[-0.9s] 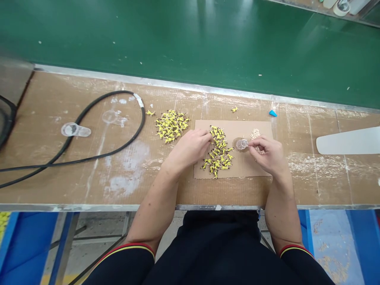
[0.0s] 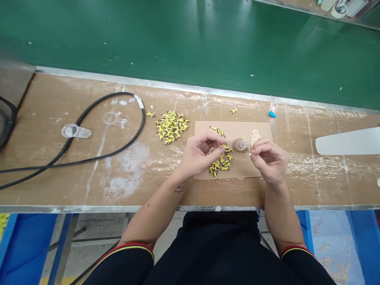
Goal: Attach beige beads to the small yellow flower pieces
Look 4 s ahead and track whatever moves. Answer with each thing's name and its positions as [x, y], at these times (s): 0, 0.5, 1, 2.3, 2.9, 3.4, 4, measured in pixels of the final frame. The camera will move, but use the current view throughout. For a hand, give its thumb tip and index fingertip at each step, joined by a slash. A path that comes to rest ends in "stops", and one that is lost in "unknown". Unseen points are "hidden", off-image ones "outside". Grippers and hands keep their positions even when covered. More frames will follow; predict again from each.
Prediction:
small yellow and black flower piece: [225, 147] [225, 145] [228, 149] [231, 147] [237, 153] stops
tiny beige bead: [250, 153] [249, 149] [247, 145] [244, 152] [240, 154] [238, 153] hidden
left hand: [230, 149]/[224, 147] [228, 146]/[225, 139] [228, 145]/[226, 141] [236, 151]/[227, 141] [241, 155]/[236, 154] [240, 155]/[237, 155] [235, 155]/[240, 157]
right hand: [249, 154]/[251, 157] [251, 150]/[251, 154] [251, 146]/[249, 148] [245, 153]/[246, 156] [241, 154]/[241, 157] stops

